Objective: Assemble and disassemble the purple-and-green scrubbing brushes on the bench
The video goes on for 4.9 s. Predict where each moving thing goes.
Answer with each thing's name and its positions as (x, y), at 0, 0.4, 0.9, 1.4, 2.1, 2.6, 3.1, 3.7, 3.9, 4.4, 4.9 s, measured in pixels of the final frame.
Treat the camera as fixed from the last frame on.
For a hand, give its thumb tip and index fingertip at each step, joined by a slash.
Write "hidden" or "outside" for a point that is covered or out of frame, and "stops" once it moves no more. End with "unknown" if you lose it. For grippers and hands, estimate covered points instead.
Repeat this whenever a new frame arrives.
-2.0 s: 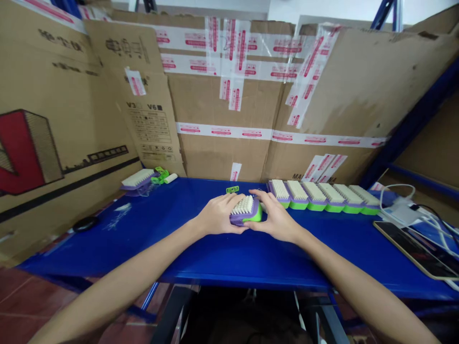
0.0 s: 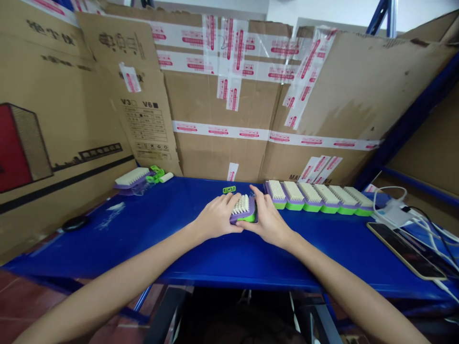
purple brush body with white bristles: (242, 208) (241, 208) (241, 213) (242, 208) (238, 210) (238, 210) (239, 207) (236, 200) (235, 202) (238, 208) (237, 209)
green brush end cap: (250, 218) (252, 217) (255, 220) (251, 217) (252, 216) (250, 216) (251, 215) (247, 208) (248, 209) (250, 216) (249, 216)
left hand: (239, 225)/(242, 197) (242, 225)/(243, 197) (243, 230)/(245, 199) (241, 222)/(242, 197) (243, 229)/(243, 197) (241, 226)/(242, 196) (242, 223)/(241, 193) (240, 216)/(237, 189) (241, 219)/(238, 191) (241, 223)/(241, 193) (240, 223)/(241, 193)
right hand: (237, 224)/(249, 185) (235, 226)/(248, 200) (238, 231)/(245, 205) (238, 223)/(246, 200) (242, 227)/(246, 203) (238, 226)/(243, 199) (238, 223)/(245, 192) (240, 217)/(246, 190) (240, 218)/(247, 189) (237, 223)/(243, 199) (235, 226)/(243, 197)

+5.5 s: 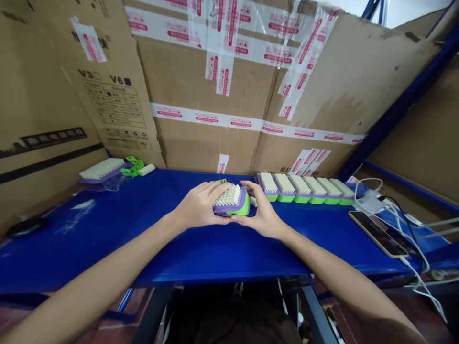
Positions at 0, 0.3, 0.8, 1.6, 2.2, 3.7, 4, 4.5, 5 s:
left hand: (233, 217)/(233, 185) (234, 220)/(233, 186) (232, 217)/(233, 188) (235, 223)/(235, 189) (235, 222)/(234, 188) (238, 220)/(237, 185) (237, 226)/(238, 189) (237, 219)/(236, 185) (236, 227)/(236, 190)
right hand: (230, 220)/(240, 183) (232, 219)/(243, 178) (232, 220)/(240, 183) (235, 221)/(241, 183) (236, 218)/(242, 181) (231, 218)/(238, 191) (233, 225)/(238, 194) (232, 217)/(239, 192) (234, 222)/(237, 197)

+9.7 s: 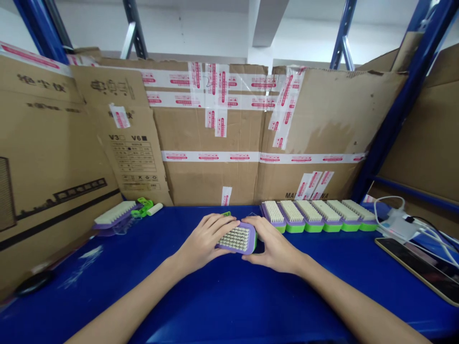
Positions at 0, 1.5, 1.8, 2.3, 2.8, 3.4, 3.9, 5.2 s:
purple brush body with white bristles: (235, 238) (237, 244) (237, 244) (231, 232) (220, 212) (210, 213) (216, 220) (233, 235)
green brush end cap: (255, 242) (256, 250) (256, 251) (255, 238) (258, 223) (244, 252) (245, 245) (241, 253)
left hand: (233, 249)/(239, 222) (234, 253)/(242, 225) (233, 252)/(242, 225) (233, 249)/(236, 217) (223, 225)/(216, 202) (211, 205)/(213, 206) (216, 209)/(219, 207) (232, 247)/(235, 218)
right hand: (243, 258)/(241, 223) (241, 269)/(243, 229) (241, 270)/(243, 230) (242, 257)/(243, 220) (251, 230)/(258, 202) (245, 263)/(238, 239) (243, 249)/(237, 223) (238, 256)/(241, 218)

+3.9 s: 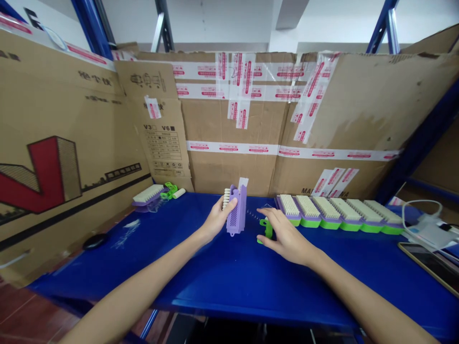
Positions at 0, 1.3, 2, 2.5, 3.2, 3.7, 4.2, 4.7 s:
purple brush body with white bristles: (235, 207) (252, 222) (251, 210) (238, 197) (252, 211) (250, 211) (248, 216) (247, 218)
left hand: (236, 197)/(238, 196) (250, 233)/(255, 207) (248, 221)/(243, 199) (239, 204)/(235, 192) (249, 224)/(248, 199) (245, 218)/(247, 196) (240, 216)/(245, 203) (250, 241)/(246, 203)
right hand: (259, 236)/(255, 212) (256, 241)/(261, 207) (263, 228)/(272, 198) (270, 219)/(273, 196) (264, 226)/(260, 208) (264, 226)/(258, 219) (268, 217)/(265, 213) (266, 220)/(266, 218)

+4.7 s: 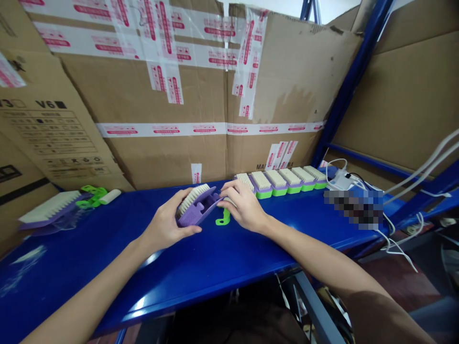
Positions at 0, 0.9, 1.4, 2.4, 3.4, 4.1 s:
purple brush body with white bristles: (196, 204) (205, 199) (207, 196) (211, 204) (193, 200) (170, 188)
left hand: (203, 226)/(196, 189) (205, 215)/(199, 185) (203, 212)/(200, 184) (197, 210)/(207, 207) (190, 198)/(191, 189) (147, 180)/(168, 176)
right hand: (217, 202)/(217, 199) (208, 218)/(216, 183) (215, 209)/(217, 185) (216, 198)/(219, 182) (211, 214)/(212, 184) (231, 190)/(226, 192)

